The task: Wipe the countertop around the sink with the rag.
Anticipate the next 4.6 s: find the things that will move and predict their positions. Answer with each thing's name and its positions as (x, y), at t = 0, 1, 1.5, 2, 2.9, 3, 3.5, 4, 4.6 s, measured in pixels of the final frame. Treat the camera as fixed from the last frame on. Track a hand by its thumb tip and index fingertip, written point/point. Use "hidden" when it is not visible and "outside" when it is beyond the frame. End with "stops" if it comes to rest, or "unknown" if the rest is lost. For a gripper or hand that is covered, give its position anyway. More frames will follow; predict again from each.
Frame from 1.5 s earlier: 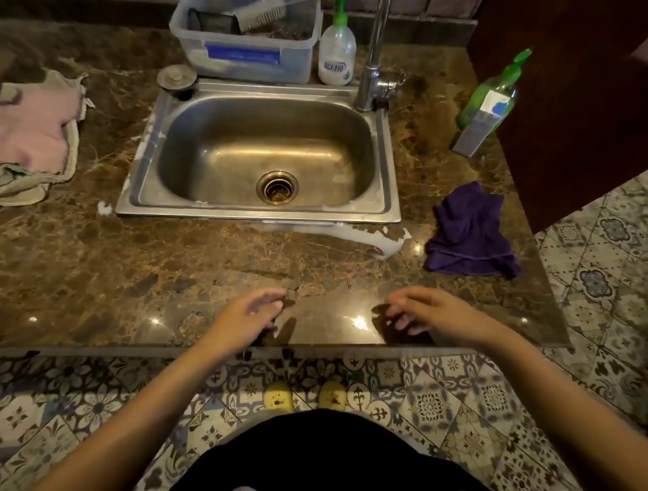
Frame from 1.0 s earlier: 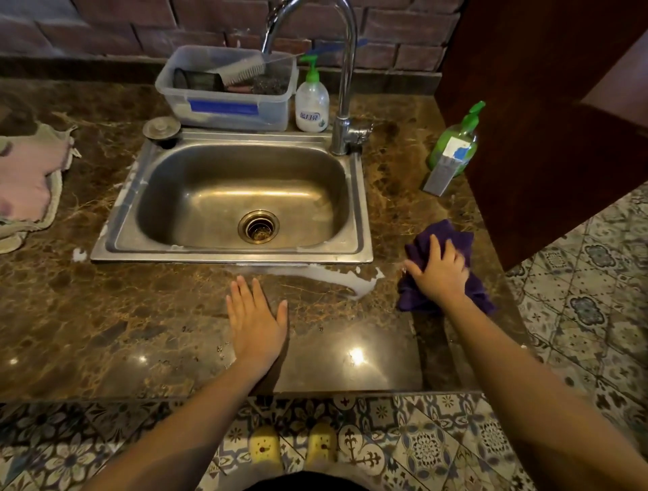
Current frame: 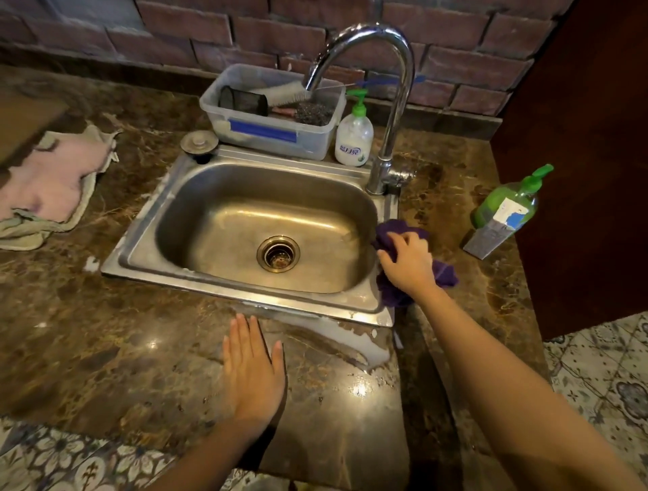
purple rag: (409, 262) (409, 245) (410, 217) (413, 272) (372, 336) (363, 334) (300, 325) (338, 329) (345, 328)
left hand: (276, 337)/(248, 312) (286, 328)/(252, 321) (283, 330)/(250, 317) (284, 332)/(250, 317) (222, 352)/(201, 317) stops
right hand: (381, 247)/(391, 231) (378, 255)/(368, 249) (383, 219)/(379, 209) (380, 281)/(373, 266) (335, 318)/(355, 305) (327, 315)/(350, 302) (264, 303)/(287, 288) (313, 330)/(314, 298) (314, 310)/(337, 301)

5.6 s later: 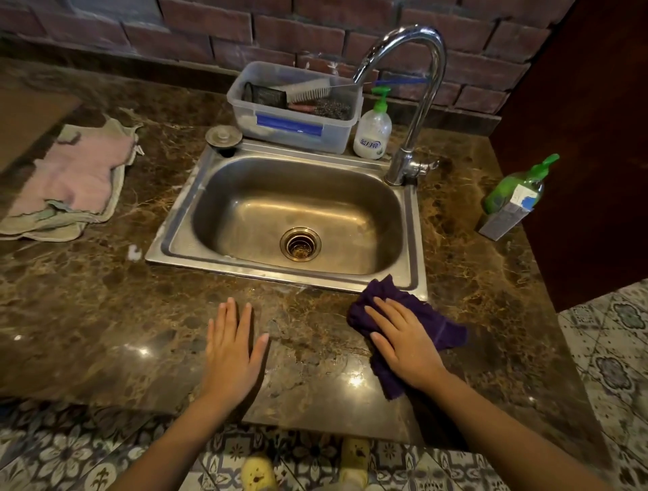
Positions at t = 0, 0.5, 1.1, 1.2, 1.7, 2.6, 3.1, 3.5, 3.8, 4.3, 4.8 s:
purple rag: (401, 327) (284, 305) (170, 282) (164, 271) (168, 240) (170, 223) (189, 175) (177, 194) (162, 234) (111, 251) (152, 207)
left hand: (265, 331)/(241, 299) (128, 314)/(94, 300) (95, 297)/(59, 284) (95, 296)/(59, 284) (96, 293)/(61, 283) (170, 219)/(166, 197) (194, 171)/(193, 155) (178, 198)/(182, 181) (152, 236)/(160, 221) (97, 228)/(105, 232) (164, 220)/(165, 205)
right hand: (372, 331)/(368, 304) (259, 320)/(248, 292) (138, 293)/(130, 269) (127, 279)/(124, 254) (129, 235)/(145, 209) (167, 306)/(176, 281) (185, 305)/(193, 281) (181, 300)/(190, 279) (192, 292)/(200, 279) (223, 299)/(238, 285) (225, 301)/(238, 285)

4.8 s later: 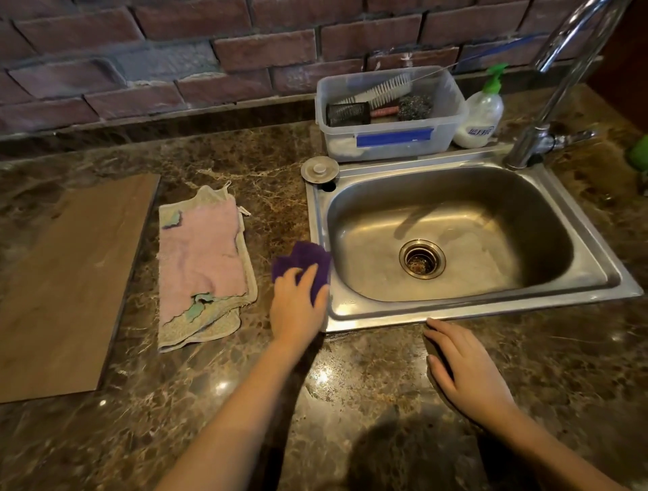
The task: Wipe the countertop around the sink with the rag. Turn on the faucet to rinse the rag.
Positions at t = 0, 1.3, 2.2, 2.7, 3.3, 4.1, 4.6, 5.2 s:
purple rag: (303, 273) (327, 289) (454, 300) (535, 291) (594, 263) (495, 291) (414, 299) (464, 241)
left hand: (324, 285)/(311, 266) (340, 309)/(338, 299) (469, 316)/(466, 300) (553, 302)/(559, 289) (607, 280)/(618, 267) (490, 302)/(497, 289) (414, 307)/(419, 293) (452, 206)/(461, 210)
right hand: (427, 356)/(424, 333) (434, 365)/(429, 335) (532, 370)/(520, 332) (542, 362)/(530, 336) (617, 342)/(613, 317) (619, 340)/(613, 311) (588, 333)/(600, 311) (588, 215)/(576, 220)

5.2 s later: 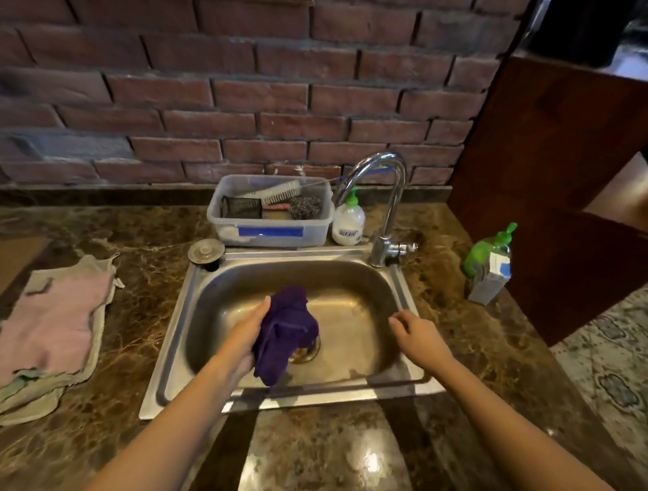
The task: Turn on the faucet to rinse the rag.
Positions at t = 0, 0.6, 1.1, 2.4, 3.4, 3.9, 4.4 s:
purple rag: (285, 333) (339, 277) (328, 286) (310, 298) (305, 288) (319, 284) (320, 302)
left hand: (274, 301)/(289, 305) (327, 255)/(335, 262) (318, 264)/(322, 268) (303, 258)/(317, 262) (303, 281)/(297, 278) (302, 263)/(313, 263) (301, 254)/(318, 257)
right hand: (389, 317)/(388, 320) (408, 243)/(408, 252) (412, 246)/(407, 251) (304, 243)/(304, 259) (314, 268)/(315, 266) (307, 246)/(301, 248) (307, 256)/(306, 261)

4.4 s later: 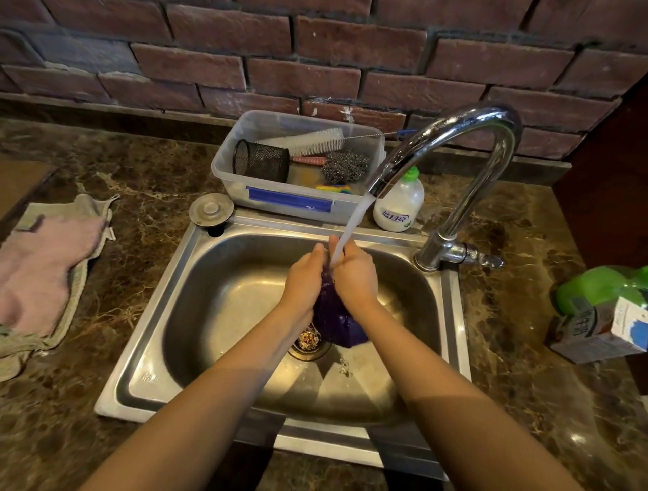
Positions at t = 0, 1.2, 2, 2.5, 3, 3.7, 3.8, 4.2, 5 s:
purple rag: (334, 312) (320, 288) (317, 300) (318, 311) (314, 316) (308, 276) (319, 313) (314, 305) (322, 307)
left hand: (320, 243)/(343, 251) (305, 256)/(307, 259) (306, 282)/(307, 277) (317, 282)/(321, 286) (307, 281)/(322, 291) unknown
right hand: (330, 244)/(328, 249) (335, 284)/(338, 269) (327, 287)/(322, 272) (331, 275)/(334, 274) (328, 278)/(326, 286) (300, 277)/(307, 275) (315, 263)/(321, 269) (325, 300)/(326, 295) (324, 289)/(330, 275)

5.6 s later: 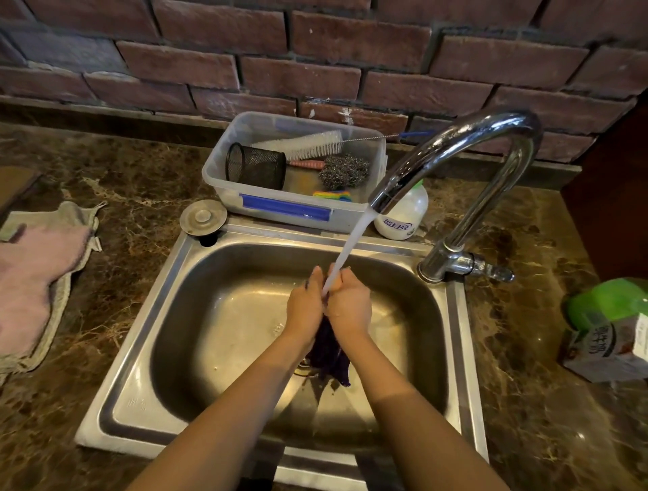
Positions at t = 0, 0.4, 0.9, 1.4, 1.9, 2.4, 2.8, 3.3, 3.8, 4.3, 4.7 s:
purple rag: (326, 344) (326, 366) (330, 321) (323, 312) (319, 334) (318, 326) (322, 309) (325, 314) (313, 309) (326, 311) (322, 306)
left hand: (318, 267)/(336, 283) (324, 272)/(340, 291) (304, 273)/(313, 290) (321, 277)/(314, 284) (319, 271)/(337, 287) (316, 273)/(329, 283) (315, 287)/(319, 284) (317, 279)/(327, 292) (304, 274)/(305, 282) (319, 281)/(330, 288) (308, 288)/(309, 297)
right hand: (330, 268)/(321, 283) (327, 281)/(321, 292) (318, 320)/(322, 321) (335, 287)/(328, 287) (333, 275)/(322, 295) (331, 272)/(330, 285) (351, 288)/(345, 287) (322, 290)/(323, 288) (332, 282)/(331, 279) (331, 266)/(329, 286) (337, 273)/(325, 271)

